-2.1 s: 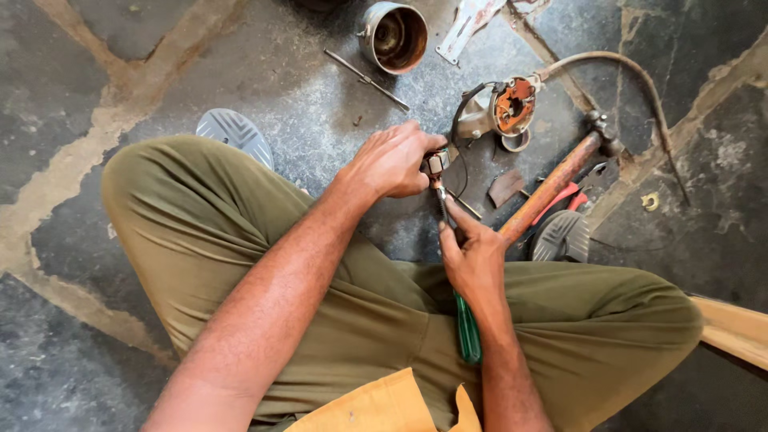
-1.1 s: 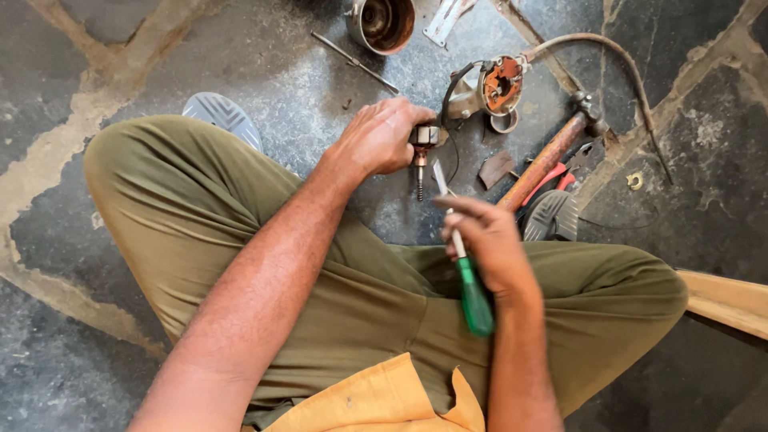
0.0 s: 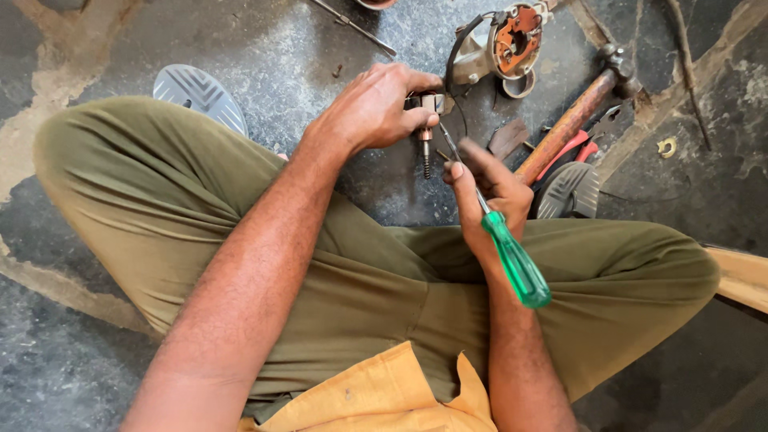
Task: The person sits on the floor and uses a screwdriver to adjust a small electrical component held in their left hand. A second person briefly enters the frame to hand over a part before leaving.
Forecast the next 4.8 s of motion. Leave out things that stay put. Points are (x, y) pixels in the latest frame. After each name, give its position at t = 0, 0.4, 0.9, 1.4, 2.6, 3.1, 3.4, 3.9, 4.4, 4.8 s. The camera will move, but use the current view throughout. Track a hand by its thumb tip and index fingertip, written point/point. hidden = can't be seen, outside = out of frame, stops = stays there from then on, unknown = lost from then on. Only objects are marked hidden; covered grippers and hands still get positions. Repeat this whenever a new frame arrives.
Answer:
green-handled screwdriver: (490, 215) (474, 210) (498, 218) (500, 218) (499, 225) (501, 229) (498, 224) (501, 228) (500, 238) (506, 238)
small motor armature with worm shaft: (426, 119) (422, 113) (436, 120) (436, 120) (439, 124) (439, 127) (437, 125) (443, 127) stops
left hand: (429, 117)/(436, 78) (425, 109)/(432, 78) (440, 118)/(447, 86) (442, 117)/(445, 85) (443, 119)/(452, 90) (445, 121)/(453, 93) (443, 119)/(449, 86) (444, 123)/(454, 97) stops
right hand: (457, 167)/(460, 145) (447, 164)/(447, 147) (468, 172)/(463, 157) (469, 171)/(462, 156) (469, 179)/(465, 164) (471, 182)/(466, 169) (466, 178)/(461, 163) (472, 182)/(468, 166) (473, 187)/(470, 170) (478, 187)/(472, 172)

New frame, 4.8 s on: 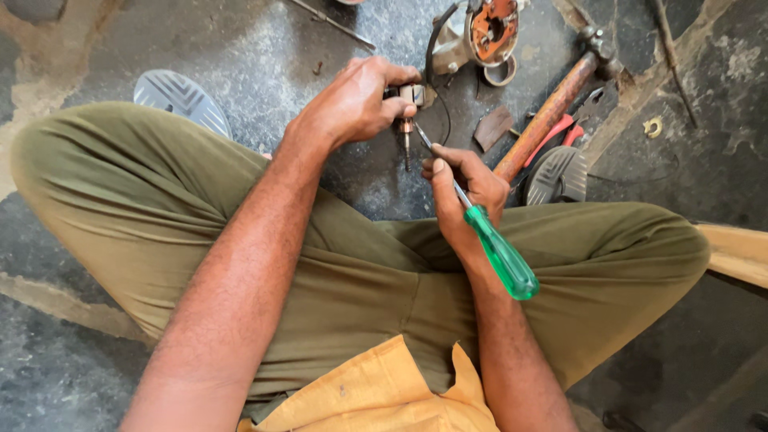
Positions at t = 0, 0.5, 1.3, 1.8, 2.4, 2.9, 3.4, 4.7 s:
green-handled screwdriver: (470, 210) (471, 199) (477, 206) (475, 209) (474, 210) (475, 208) (476, 207) (446, 205)
small motor armature with worm shaft: (408, 109) (403, 106) (409, 107) (410, 109) (409, 111) (410, 111) (410, 112) (395, 100)
right hand: (441, 161)/(435, 147) (434, 150)/(428, 145) (447, 147)/(432, 143) (444, 150)/(431, 145) (444, 151)/(430, 146) (445, 150)/(432, 147) (444, 151)/(431, 146) (417, 147)/(409, 142)

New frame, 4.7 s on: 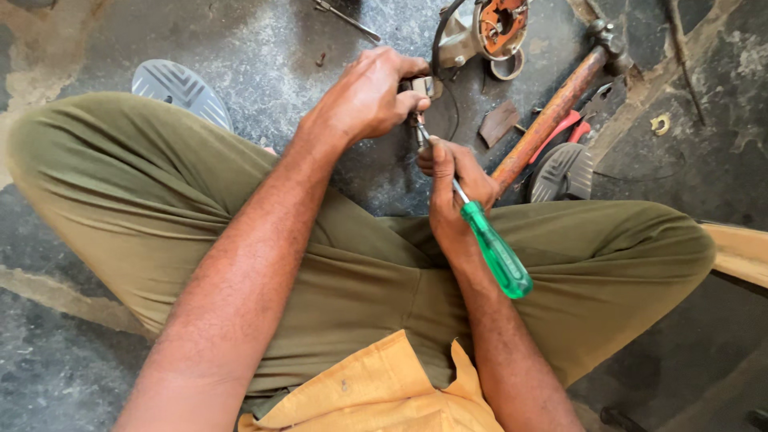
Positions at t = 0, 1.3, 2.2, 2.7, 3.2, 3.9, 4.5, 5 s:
green-handled screwdriver: (469, 205) (460, 209) (469, 207) (512, 211) (507, 217) (457, 229) hidden hidden
small motor armature with worm shaft: (418, 98) (416, 100) (408, 101) (443, 112) (427, 113) (420, 130) (396, 131) hidden
left hand: (424, 99)/(425, 68) (426, 104)/(419, 72) (415, 101)/(414, 69) (442, 113)/(446, 71) (419, 119)/(428, 75) (429, 114)/(423, 86) (425, 144)/(422, 96) (428, 192)/(414, 124)
right hand: (441, 147)/(433, 141) (434, 151)/(429, 147) (440, 145)/(429, 140) (485, 156)/(472, 152) (476, 161)/(459, 154) (429, 192)/(427, 181) (431, 184)/(435, 162) (424, 256)/(432, 225)

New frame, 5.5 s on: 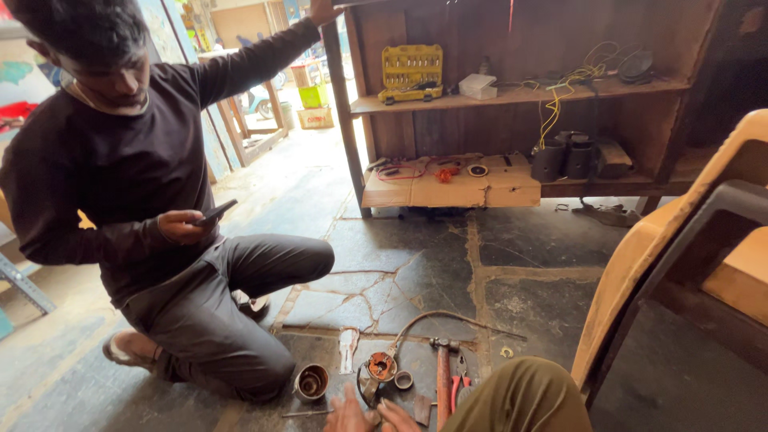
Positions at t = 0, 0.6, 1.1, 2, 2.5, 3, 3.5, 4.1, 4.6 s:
green-handled screwdriver: hidden hidden hidden hidden hidden hidden (401, 372) (381, 382) (379, 386)
small motor armature with worm shaft: hidden hidden (358, 412) hidden hidden hidden (355, 378) (353, 380) (360, 381)
left hand: (374, 411)/(345, 374) (360, 417)/(337, 388) (358, 420)/(348, 409) (324, 381)/(309, 381) (354, 385)/(343, 382) (355, 396)/(347, 391) (350, 375)/(344, 369) (344, 370)/(345, 364) (349, 369)/(351, 364)
right hand: (379, 413)/(375, 392) (363, 413)/(362, 393) (363, 408)/(353, 399) (352, 383)/(349, 375) (364, 364)/(361, 358) (365, 373)/(362, 365) (366, 368)/(365, 365) (357, 377)/(350, 369) (356, 379)/(349, 371)

